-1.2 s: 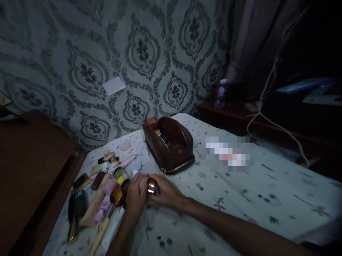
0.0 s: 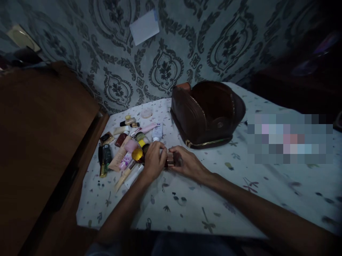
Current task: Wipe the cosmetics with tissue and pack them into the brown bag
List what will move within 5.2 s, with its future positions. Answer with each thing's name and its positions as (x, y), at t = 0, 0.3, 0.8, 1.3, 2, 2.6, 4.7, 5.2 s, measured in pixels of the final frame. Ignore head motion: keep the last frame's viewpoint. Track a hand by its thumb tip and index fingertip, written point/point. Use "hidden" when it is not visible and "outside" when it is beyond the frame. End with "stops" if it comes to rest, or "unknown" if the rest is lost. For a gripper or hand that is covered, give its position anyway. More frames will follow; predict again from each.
red cosmetic jar with rose-gold lid: (169, 159) (168, 160) (171, 161) (170, 164) (166, 165) (167, 167) (169, 151) (178, 154)
crumpled white tissue: (161, 153) (161, 153) (160, 154) hidden hidden (154, 171) (163, 163) (166, 168)
left hand: (165, 148)/(166, 152) (163, 147)/(163, 152) (167, 150)/(166, 155) (167, 149)/(165, 152) (163, 152)/(163, 156) (163, 153)/(163, 156) (161, 140)/(174, 148) (169, 146)/(180, 156)
right hand: (170, 166)/(170, 154) (169, 169)/(168, 153) (169, 172)/(173, 159) (172, 175)/(168, 158) (170, 173)/(165, 157) (170, 176)/(163, 158) (173, 151)/(172, 144) (170, 160)/(173, 142)

